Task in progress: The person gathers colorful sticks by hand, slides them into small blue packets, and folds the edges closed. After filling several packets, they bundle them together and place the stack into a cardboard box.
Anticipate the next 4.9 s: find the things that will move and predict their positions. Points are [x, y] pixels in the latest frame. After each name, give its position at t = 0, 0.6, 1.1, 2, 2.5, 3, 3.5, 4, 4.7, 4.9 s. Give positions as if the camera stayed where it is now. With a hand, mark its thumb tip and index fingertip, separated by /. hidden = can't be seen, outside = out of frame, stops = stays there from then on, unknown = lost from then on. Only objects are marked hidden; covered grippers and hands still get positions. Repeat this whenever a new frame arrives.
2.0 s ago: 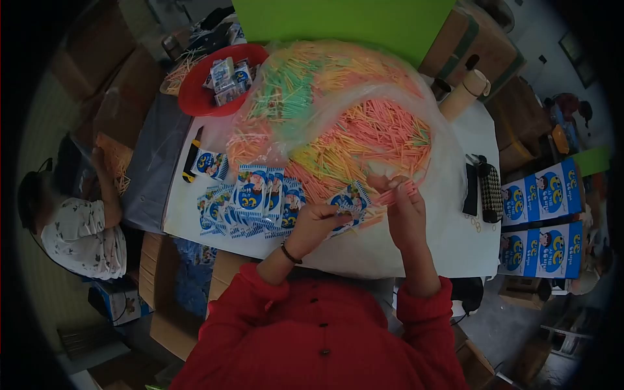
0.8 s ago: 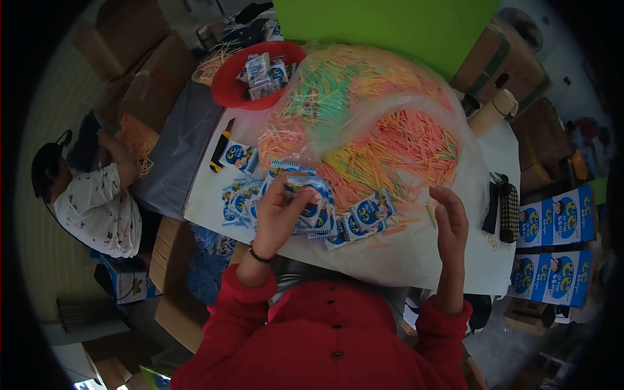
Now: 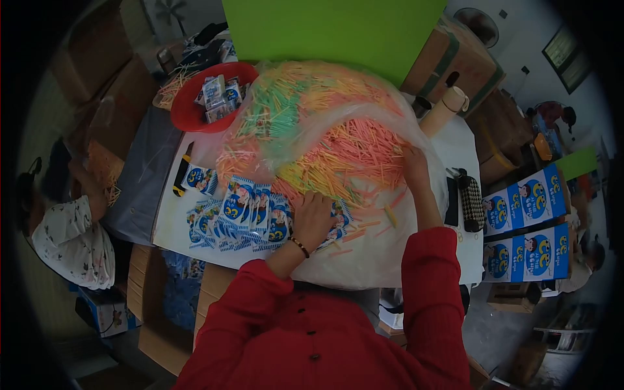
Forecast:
small blue packet: [337, 216] [332, 207] [334, 231] [326, 227] [319, 226] [324, 224] [329, 225] [325, 226] [237, 199] [233, 204]
bunch of colorful sticks: hidden [391, 186] [385, 175] [364, 211] [345, 219] [371, 198] [362, 213] [333, 225] hidden hidden
left hand: [337, 218]/[329, 205] [329, 208]/[326, 201] [328, 218]/[336, 216] [323, 230]/[329, 225] [324, 231]/[330, 223] [321, 227]/[326, 223] [325, 233]/[330, 225] [326, 238]/[334, 222] [244, 205]/[230, 176] [243, 203]/[222, 175]
right hand: [405, 158]/[402, 149] [389, 184]/[385, 182] [375, 181]/[379, 178] [372, 202]/[360, 202] [331, 225]/[327, 219] [364, 198]/[361, 194] [374, 204]/[363, 204] [328, 236]/[326, 212] [404, 185]/[402, 175] [401, 173]/[396, 159]

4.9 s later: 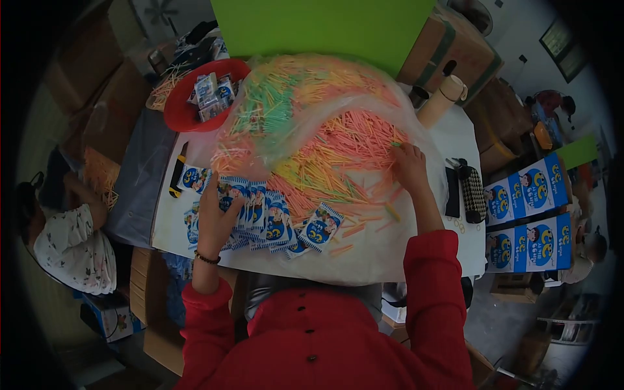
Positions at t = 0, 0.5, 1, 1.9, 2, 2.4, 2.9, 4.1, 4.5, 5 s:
small blue packet: [320, 226] [320, 226] [320, 223] [323, 207] [321, 208] [322, 222] [324, 226] [229, 206] stops
bunch of colorful sticks: hidden [394, 162] [378, 182] [390, 187] [383, 193] [347, 208] [333, 225] hidden hidden hidden
left hand: [240, 200]/[218, 173] [321, 229]/[314, 216] [324, 215]/[322, 208] [319, 208]/[325, 207] [323, 217]/[328, 215] [325, 227]/[330, 217] [325, 232]/[335, 221] [320, 210]/[312, 196] [323, 208]/[315, 202] [318, 197]/[323, 195]
right hand: [401, 163]/[395, 149] [384, 166]/[383, 162] [371, 183]/[371, 177] [398, 177]/[386, 177] [389, 183]/[378, 185] [355, 194]/[342, 199] [326, 237]/[319, 207] [394, 169]/[385, 159] [373, 184]/[369, 179] [392, 175]/[388, 172]

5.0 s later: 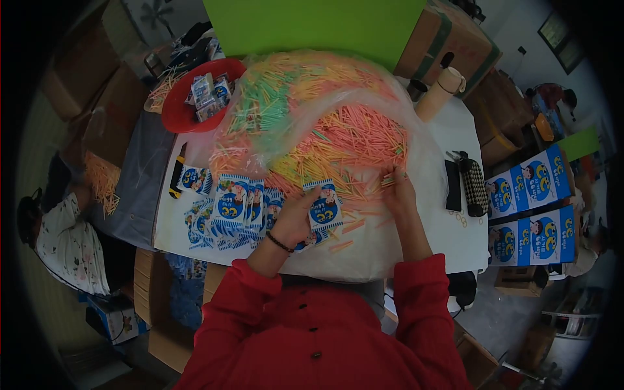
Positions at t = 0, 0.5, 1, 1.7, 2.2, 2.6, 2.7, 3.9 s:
small blue packet: [323, 204] [324, 217] [328, 220] [237, 203] [229, 204] stops
bunch of colorful sticks: [392, 179] [368, 197] [336, 214] hidden hidden hidden hidden hidden
bunch of colorful sticks: hidden hidden hidden hidden hidden [389, 146] [394, 152] [378, 181]
left hand: [321, 189]/[327, 186] [325, 224]/[328, 223] [325, 230]/[329, 222] [239, 200]/[233, 177] [310, 210]/[304, 198] [318, 205]/[311, 194] [319, 204]/[312, 195] [316, 203]/[324, 204]
right hand: [397, 166]/[392, 163] [377, 186]/[364, 187] [326, 221]/[326, 215] [424, 181]/[423, 174] [382, 153]/[379, 143] [382, 155]/[380, 150] [385, 154]/[384, 151] [373, 184]/[368, 180]

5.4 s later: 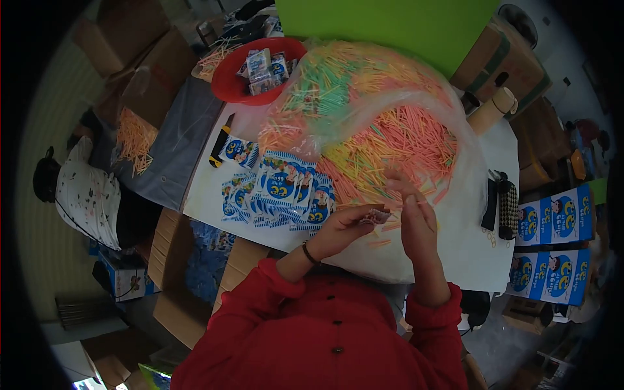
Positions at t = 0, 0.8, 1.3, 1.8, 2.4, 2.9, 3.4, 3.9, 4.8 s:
small blue packet: [372, 216] [285, 176] stops
small blue packet: hidden [359, 225] [359, 225] [369, 213] [378, 197] [382, 204] [377, 207] [369, 207] [370, 217]
bunch of colorful sticks: hidden hidden [446, 167] [426, 180] [438, 184] [440, 192] [424, 211] [419, 219] [376, 222]
left hand: [372, 228]/[384, 210] [321, 191]/[317, 168] [351, 219]/[352, 209] [360, 202]/[363, 195] [372, 192]/[374, 185] [375, 202]/[380, 196] [370, 219]/[376, 218] [357, 220]/[364, 214] [367, 237]/[375, 213]
right hand: [401, 199]/[385, 186] [432, 153]/[433, 146] [437, 166]/[436, 164] [418, 182]/[418, 176] [440, 176]/[435, 175] [442, 192]/[437, 187] [432, 204]/[423, 203] [425, 213]/[417, 210] [378, 234]/[387, 194]

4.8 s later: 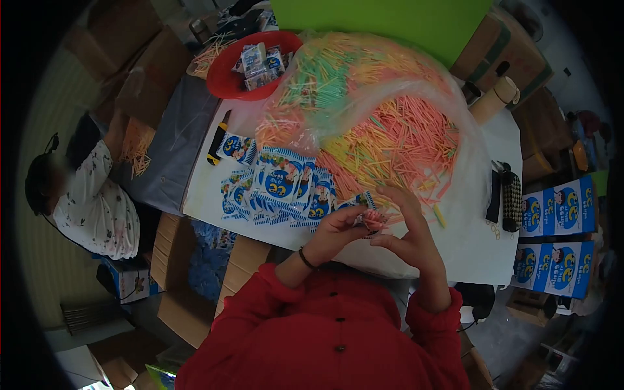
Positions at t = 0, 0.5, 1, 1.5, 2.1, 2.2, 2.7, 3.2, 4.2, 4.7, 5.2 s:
small blue packet: [367, 219] [355, 213] [352, 215] [352, 214] [293, 166] [291, 175] stops
small blue packet: hidden hidden hidden hidden [367, 215] [367, 215] [367, 215] [374, 211] [381, 198] [373, 196] [375, 204]
bunch of colorful sticks: [373, 219] [360, 209] hidden hidden hidden hidden hidden hidden hidden hidden hidden
bunch of colorful sticks: hidden hidden hidden hidden hidden hidden hidden [430, 149] [454, 164] [446, 177] [402, 192]
left hand: [365, 234]/[373, 210] [355, 230]/[357, 200] [350, 225]/[356, 197] [353, 226]/[355, 191] [297, 163]/[286, 145] [322, 178]/[312, 160] [359, 207]/[357, 198] [365, 198]/[367, 192] [370, 196]/[374, 175] [374, 196]/[378, 192] [373, 212]/[380, 204]
right hand: [375, 233]/[384, 193] [374, 218]/[380, 214] [369, 215]/[375, 212] [372, 216]/[379, 210] [433, 178]/[435, 174] [435, 158]/[440, 152] [423, 138]/[430, 134] [424, 150]/[423, 148] [453, 166]/[451, 157] [450, 175]/[441, 170] [397, 194]/[386, 194]

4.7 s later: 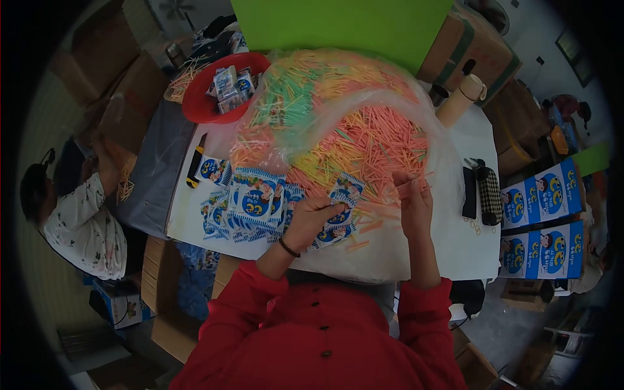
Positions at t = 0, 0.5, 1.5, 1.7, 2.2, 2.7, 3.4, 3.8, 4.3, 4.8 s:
small blue packet: [338, 207] [342, 215] [327, 230] [325, 233] [257, 192] [255, 199] stops
small blue packet: [349, 185] [349, 185] [349, 185] [349, 185] [349, 185] [349, 185] [351, 190] [349, 193] [354, 197] [355, 189]
bunch of colorful sticks: [411, 181] [365, 200] hidden hidden hidden hidden hidden hidden hidden hidden
bunch of colorful sticks: hidden hidden hidden hidden hidden hidden [418, 172] [405, 178] [394, 180] hidden
left hand: [340, 207]/[345, 202] [341, 222]/[348, 214] [332, 236]/[339, 221] [323, 237]/[328, 221] [262, 186]/[253, 161] [346, 193]/[337, 185] [348, 187]/[344, 180] [344, 183]/[349, 184] [346, 185]/[355, 185] [345, 174]/[354, 176]
right hand: [415, 178]/[406, 174] [361, 202]/[350, 204] [336, 226]/[335, 215] [341, 227]/[341, 218] [402, 179]/[402, 174] [382, 183]/[385, 170] [412, 165]/[408, 162] [398, 174]/[396, 170] [401, 170]/[398, 172] [362, 195]/[356, 194]

